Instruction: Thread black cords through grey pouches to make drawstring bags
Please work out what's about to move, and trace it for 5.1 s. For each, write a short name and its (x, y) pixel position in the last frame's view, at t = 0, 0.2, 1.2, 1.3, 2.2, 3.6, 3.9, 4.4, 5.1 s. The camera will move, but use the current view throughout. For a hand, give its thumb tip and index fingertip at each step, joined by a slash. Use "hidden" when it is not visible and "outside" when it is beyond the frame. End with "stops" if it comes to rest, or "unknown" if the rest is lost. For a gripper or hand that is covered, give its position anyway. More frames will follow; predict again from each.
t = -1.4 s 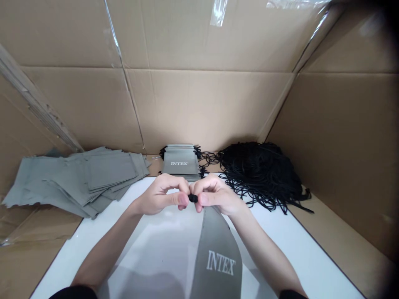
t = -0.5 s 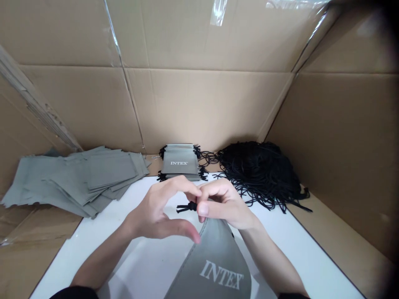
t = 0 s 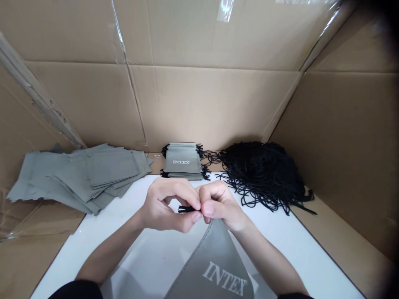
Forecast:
grey INTEX pouch with black drawstring: (215, 267) (210, 268) (208, 255) (222, 259) (240, 250) (229, 259) (260, 263) (209, 214) (225, 251)
left hand: (202, 214)/(197, 212) (203, 216)/(195, 210) (200, 212)/(194, 213) (199, 212)/(193, 215) (204, 236)/(194, 209) (191, 191)/(178, 216) (205, 184)/(204, 185) (195, 191)/(183, 199) (199, 200)/(197, 208)
right hand: (199, 210)/(207, 219) (202, 206)/(207, 217) (190, 210)/(205, 217) (191, 214)/(207, 220) (201, 200)/(211, 217) (208, 195)/(214, 216) (230, 157)/(230, 187) (239, 172)/(239, 149) (197, 204)/(195, 200)

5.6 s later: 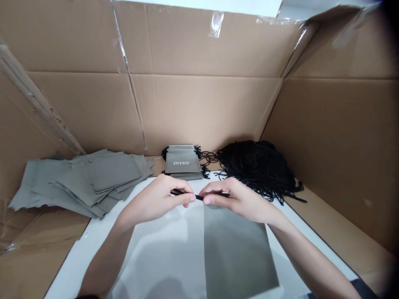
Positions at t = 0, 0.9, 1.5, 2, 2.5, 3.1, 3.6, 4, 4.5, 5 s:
grey INTEX pouch with black drawstring: (238, 249) (243, 248) (248, 245) (220, 208) (208, 202) (203, 194) (197, 178) (194, 179) (192, 175) (192, 176)
left hand: (194, 196)/(192, 207) (188, 182)/(185, 194) (195, 183)/(200, 177) (204, 182)/(206, 198) (195, 173)/(203, 173) (195, 172)/(198, 177) (197, 167)/(198, 170) (189, 165)/(191, 163) (185, 162)/(187, 160) (188, 162)/(180, 158)
right hand: (201, 199)/(200, 206) (205, 193)/(207, 201) (206, 193)/(214, 204) (211, 185)/(211, 185) (198, 184)/(200, 191) (201, 181)/(198, 181) (199, 173)/(195, 174) (193, 173)/(188, 172) (193, 165)/(187, 168) (190, 165)/(193, 175)

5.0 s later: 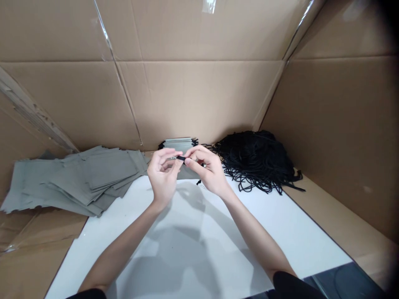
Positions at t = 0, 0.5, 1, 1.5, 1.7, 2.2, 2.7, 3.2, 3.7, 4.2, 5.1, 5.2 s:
grey INTEX pouch with black drawstring: (187, 172) (183, 195) (191, 184) (195, 189) (196, 192) (205, 194) (204, 190) (194, 177) (195, 174) (191, 176) (190, 181) (188, 180)
left hand: (182, 157)/(175, 152) (193, 167)/(187, 164) (187, 161)/(185, 160) (193, 175)/(193, 169) (195, 174)/(194, 173) (197, 174)/(197, 169) (195, 173)/(198, 174) (183, 159)/(186, 159) (189, 166)/(186, 164) (186, 161)/(190, 162) stops
right hand: (185, 160)/(189, 171) (192, 168)/(198, 174) (191, 158)/(190, 169) (192, 172)/(192, 177) (192, 173)/(194, 178) (191, 176)/(205, 171) (190, 175)/(212, 166) (186, 167)/(186, 164) (191, 164)/(190, 166) (190, 163)/(190, 164) stops

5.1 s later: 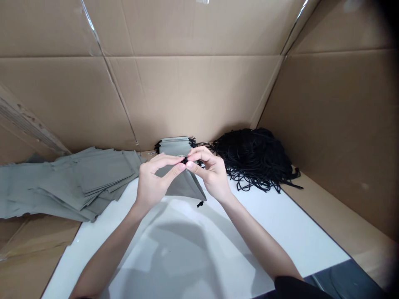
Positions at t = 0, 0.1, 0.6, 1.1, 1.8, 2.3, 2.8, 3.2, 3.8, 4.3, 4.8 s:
grey INTEX pouch with black drawstring: (186, 185) (184, 184) (181, 184) (196, 210) (216, 235) (214, 232) (214, 227) (229, 252) (234, 254) (231, 248) (241, 249)
left hand: (183, 165)/(186, 163) (182, 165)/(184, 163) (178, 161)/(180, 160) (176, 168)/(177, 170) (177, 181)/(176, 190) (186, 191)/(180, 197) (188, 187)/(188, 198) (190, 230)/(172, 241) (185, 216)/(170, 234) (188, 209)/(190, 229) (194, 232)/(181, 248)
right hand: (185, 164)/(187, 165) (184, 164)/(185, 166) (179, 169)/(180, 161) (187, 168)/(199, 180) (193, 188)/(204, 198) (193, 190)/(198, 197) (194, 186)/(197, 193) (199, 238)/(204, 234) (202, 224)/(207, 219) (190, 214)/(197, 217) (200, 239)/(207, 233)

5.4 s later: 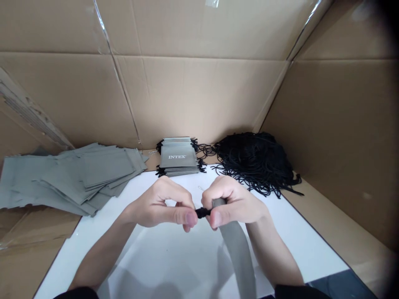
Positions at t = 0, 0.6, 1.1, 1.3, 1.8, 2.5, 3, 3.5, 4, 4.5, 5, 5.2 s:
grey INTEX pouch with black drawstring: (237, 251) (231, 255) (228, 258) (226, 262) (208, 219) (200, 220) outside (264, 221) outside (236, 290) (238, 248) (234, 238)
left hand: (199, 220)/(188, 231) (192, 228)/(182, 223) (199, 225)/(188, 227) (188, 228)/(178, 239) (186, 215)/(184, 212) (185, 202)/(186, 213) (190, 261)/(185, 283) (218, 290)/(200, 286) outside (196, 216)/(200, 259) (195, 210)/(185, 233) (197, 218)/(182, 243)
right hand: (204, 226)/(213, 227) (198, 218)/(206, 229) (189, 228)/(203, 231) (186, 235)/(196, 236) (192, 209)/(199, 219) (197, 208)/(202, 214) (202, 271)/(218, 278) (209, 275)/(215, 274) outside/(218, 291) (210, 239)/(214, 235) (196, 215)/(202, 226) (200, 216)/(208, 232)

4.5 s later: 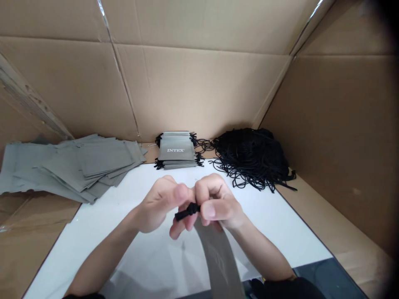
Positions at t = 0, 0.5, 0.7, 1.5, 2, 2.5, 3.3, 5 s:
grey INTEX pouch with black drawstring: (219, 259) (225, 227) (223, 219) (220, 218) (226, 231) (207, 220) (210, 214) (175, 150)
left hand: (187, 194)/(190, 236) (188, 194)/(178, 215) (189, 201)/(174, 223) (183, 169)/(176, 203) (203, 196)/(194, 216) (191, 177)/(185, 203) (194, 168)/(191, 177) (191, 152)/(188, 144)
right hand: (199, 216)/(204, 217) (188, 199)/(194, 209) (192, 199)/(199, 214) (187, 174)/(198, 197) (193, 213)/(201, 216) (187, 176)/(191, 199) (212, 144)/(212, 163) unknown

